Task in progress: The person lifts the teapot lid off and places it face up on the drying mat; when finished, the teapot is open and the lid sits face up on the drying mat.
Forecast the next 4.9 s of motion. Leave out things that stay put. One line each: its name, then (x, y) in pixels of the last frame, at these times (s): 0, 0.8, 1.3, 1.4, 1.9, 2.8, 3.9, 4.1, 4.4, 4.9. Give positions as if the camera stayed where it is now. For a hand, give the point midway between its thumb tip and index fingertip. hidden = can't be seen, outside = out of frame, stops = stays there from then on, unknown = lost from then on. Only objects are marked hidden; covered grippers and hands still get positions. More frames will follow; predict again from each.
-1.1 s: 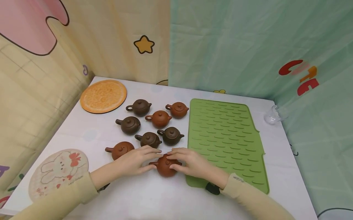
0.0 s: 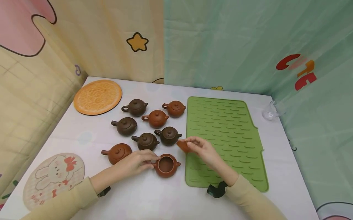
red-brown clay teapot lid: (184, 146) (211, 146) (211, 151) stops
dark brown clay teapot lid: (169, 133) (169, 133) (169, 133) (169, 133) (169, 133) (169, 133) (168, 132) (169, 131) (179, 124) (207, 118)
left hand: (155, 164) (155, 163) (155, 163) (155, 163) (156, 161) (160, 128) (160, 131) stops
right hand: (183, 144) (212, 142) (211, 147) (210, 147) (211, 146) (173, 126) (166, 132) (167, 131) (179, 122) (208, 115)

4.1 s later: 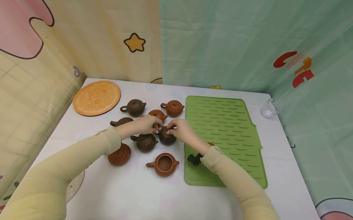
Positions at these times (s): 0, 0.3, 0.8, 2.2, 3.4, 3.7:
dark brown clay teapot lid: (167, 131) (177, 124) (205, 118) (202, 127) hidden hidden
left hand: (159, 131) (159, 131) (159, 131) (159, 129) (165, 105) (164, 105)
right hand: (165, 131) (178, 122) (206, 114) (204, 121) (172, 104) (172, 104)

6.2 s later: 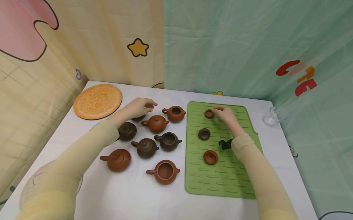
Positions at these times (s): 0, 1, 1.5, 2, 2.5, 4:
red-brown clay teapot lid: (157, 120) (157, 120) (157, 120) (170, 111) (219, 116) (226, 130)
left hand: (153, 108) (147, 120) (146, 120) (147, 120) (147, 120) (147, 116)
right hand: (212, 108) (154, 119) (155, 119) (170, 110) (218, 113) (230, 121)

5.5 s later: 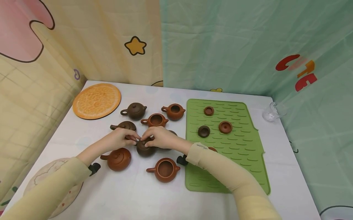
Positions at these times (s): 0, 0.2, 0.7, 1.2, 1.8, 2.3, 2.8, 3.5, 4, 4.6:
dark brown clay teapot lid: (145, 144) (145, 143) (145, 142) (170, 132) (231, 130) (230, 143) (230, 153) stops
left hand: (135, 143) (135, 143) (135, 143) (135, 143) (135, 142) (135, 142) (135, 142) (135, 142) (128, 139) (109, 155)
right hand: (141, 144) (141, 144) (140, 144) (171, 130) (232, 128) (231, 138) (229, 149) (229, 149) (217, 136) (138, 139)

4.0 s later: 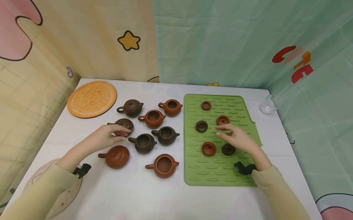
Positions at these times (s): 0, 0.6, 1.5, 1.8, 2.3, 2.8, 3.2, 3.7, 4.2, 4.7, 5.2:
red-brown clay teapot lid: (116, 155) (116, 155) (114, 155) (114, 154) (109, 155) (150, 140) (219, 134) (247, 158) (247, 162) stops
left hand: (125, 137) (106, 154) (105, 155) (106, 155) (103, 155) (106, 155) (106, 155) (106, 155) (106, 155) (107, 155) (105, 142)
right hand: (215, 131) (135, 137) (110, 156) (111, 157) (106, 154) (149, 138) (220, 131) (246, 156) (248, 160) (247, 156) (237, 138)

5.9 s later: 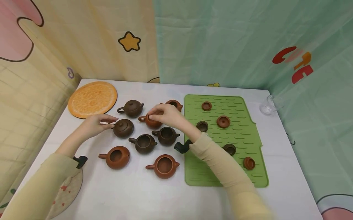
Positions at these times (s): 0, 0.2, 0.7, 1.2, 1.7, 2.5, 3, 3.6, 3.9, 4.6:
dark brown clay teapot lid: (123, 125) (123, 125) (122, 126) (121, 125) (123, 120) (221, 113) (243, 124) (241, 131) stops
right hand: (148, 116) (131, 119) (119, 125) (118, 125) (123, 118) (220, 111) (245, 119) (243, 128) (242, 128) (246, 126)

